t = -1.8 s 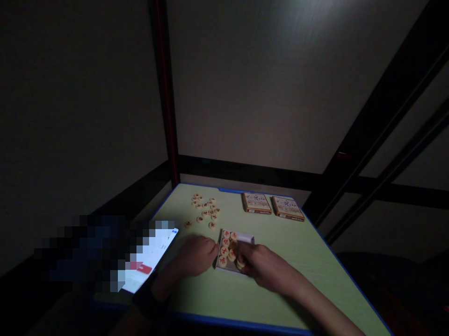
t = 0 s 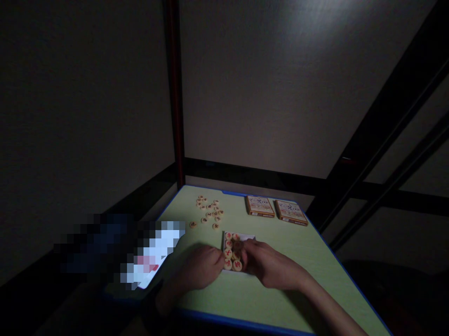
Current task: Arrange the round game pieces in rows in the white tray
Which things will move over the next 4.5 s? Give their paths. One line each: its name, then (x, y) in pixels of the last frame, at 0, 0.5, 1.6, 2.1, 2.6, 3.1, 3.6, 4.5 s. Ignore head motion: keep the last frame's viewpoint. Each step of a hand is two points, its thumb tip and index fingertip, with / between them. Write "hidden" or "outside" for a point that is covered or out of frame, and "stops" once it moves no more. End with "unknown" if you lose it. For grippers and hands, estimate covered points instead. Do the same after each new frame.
round wooden piece with dark character: hidden hidden hidden hidden (222, 206) (240, 219) (238, 222) (243, 227)
round wooden piece with dark character: hidden hidden (203, 195) (200, 195) (231, 203) (256, 216) (250, 222) (245, 229)
left hand: (221, 258)/(218, 270) (218, 241)/(215, 254) (234, 227)/(232, 229) (230, 224)/(229, 225) (224, 202)/(229, 208) (239, 219)/(241, 215) (242, 227)/(238, 220) (244, 228)/(246, 221)
right hand: (255, 270)/(247, 266) (255, 262)/(248, 258) (207, 199)/(204, 197) (203, 199)/(202, 202) (232, 206)/(227, 200) (253, 220)/(251, 213) (248, 226)/(245, 220) (246, 229)/(238, 223)

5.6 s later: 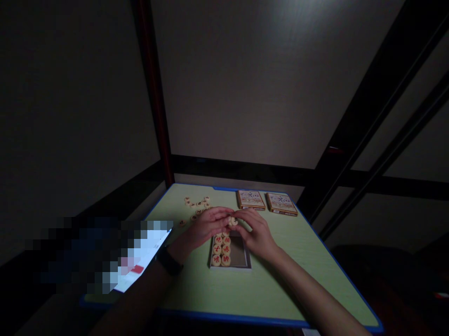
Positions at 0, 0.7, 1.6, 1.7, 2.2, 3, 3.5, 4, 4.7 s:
round wooden piece with dark character: (232, 222) (231, 223) (235, 232) stops
round wooden piece with dark character: (234, 225) (232, 226) (235, 236) (235, 236) (235, 236) (234, 236) hidden hidden hidden
left hand: (230, 221)/(232, 213) (231, 224)/(234, 214) (219, 217)/(221, 224) (219, 219)/(221, 227) (221, 222)/(222, 232) (221, 222)/(222, 232) (199, 213)/(194, 211) (194, 221)/(195, 220) (192, 218)/(198, 212)
right hand: (233, 225)/(229, 218) (230, 228)/(229, 218) (238, 235)/(233, 235) (236, 236)/(232, 236) (237, 238)/(230, 234) (237, 237)/(229, 233) (245, 232)/(234, 226) (244, 230)/(235, 226) (242, 229)/(235, 226)

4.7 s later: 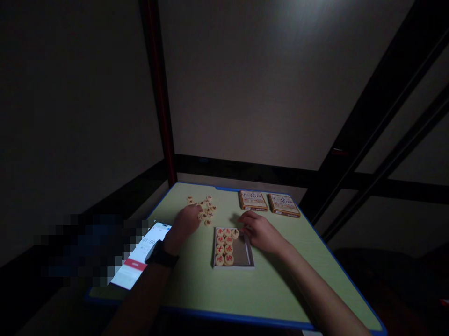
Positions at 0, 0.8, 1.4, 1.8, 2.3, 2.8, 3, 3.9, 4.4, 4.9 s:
left hand: (194, 217)/(201, 212) (195, 215)/(197, 213) (193, 217)/(197, 217) (195, 220)/(199, 222) (222, 226)/(223, 223) (245, 257)/(240, 251) (248, 262)/(242, 255) (245, 259)/(239, 259) stops
right hand: (244, 229)/(237, 226) (245, 228)/(237, 226) (248, 223)/(239, 222) (239, 209)/(232, 208) (211, 200)/(206, 202) (212, 204)/(207, 209) (210, 206)/(205, 212) (215, 201)/(210, 205) (212, 195)/(208, 197) (215, 199)/(208, 202)

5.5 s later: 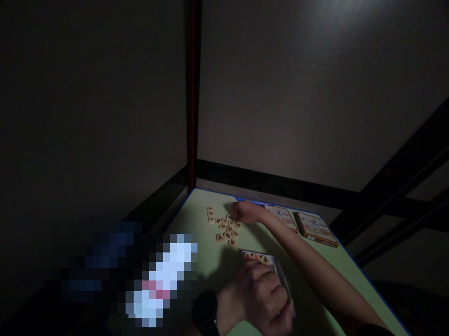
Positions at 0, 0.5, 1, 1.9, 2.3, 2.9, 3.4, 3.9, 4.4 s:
round wooden piece with dark character: hidden hidden hidden hidden hidden (209, 207) (213, 200) (276, 239) (283, 244)
left hand: (288, 304)/(277, 302) (287, 305)/(276, 302) (289, 310)/(276, 307) (292, 306)/(279, 304) (292, 304)/(278, 303) (290, 298)/(276, 296) (274, 269)/(269, 277) (272, 230)/(269, 235) (266, 231)/(264, 228)
right hand: (236, 221)/(232, 216) (239, 223)/(233, 223) (223, 237)/(216, 241) (236, 211)/(226, 211) (229, 218)/(224, 220) (211, 208)/(207, 211) (215, 206)/(211, 205) (268, 240)/(264, 233) (279, 243)/(275, 240)

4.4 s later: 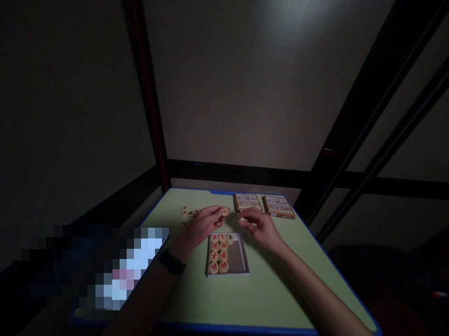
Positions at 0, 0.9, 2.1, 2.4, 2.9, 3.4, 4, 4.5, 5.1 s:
round wooden piece with dark character: (224, 213) (227, 218) (231, 219) (234, 226) (238, 238) stops
round wooden piece with dark character: (242, 220) (239, 230) (237, 240) (237, 240) hidden hidden hidden hidden hidden
left hand: (226, 211)/(228, 211) (229, 217)/(230, 215) (231, 221)/(233, 217) (234, 225)/(237, 219) (226, 226)/(231, 222) (226, 224)/(231, 222) (180, 222)/(187, 218) (180, 223)/(187, 226) (186, 212)/(192, 211)
right hand: (240, 221)/(238, 219) (240, 236)/(235, 231) (239, 232)/(235, 224) (234, 231)/(231, 225) (241, 242)/(240, 240) (241, 242)/(237, 238) (247, 235)/(236, 224) stops

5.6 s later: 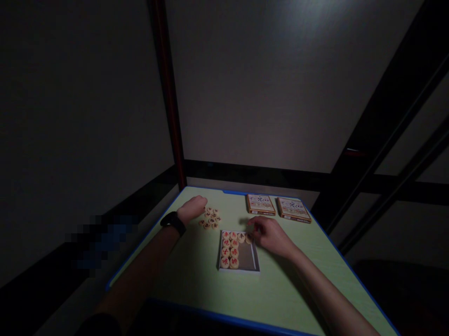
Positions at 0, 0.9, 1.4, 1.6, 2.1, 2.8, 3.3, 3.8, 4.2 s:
left hand: (202, 209)/(203, 209) (211, 222)/(215, 221) (204, 212)/(209, 213) (194, 216)/(199, 217) (195, 220)/(201, 218) (187, 211)/(193, 213) (194, 215)/(201, 217) (193, 232)/(198, 230) (195, 237)/(200, 237)
right hand: (258, 234)/(247, 226) (258, 233)/(247, 227) (258, 233)/(247, 228) (254, 229)/(245, 225) (206, 226)/(205, 223) (203, 223)/(200, 217) (206, 220)/(206, 219) (207, 229)/(203, 226) (206, 232)/(203, 228)

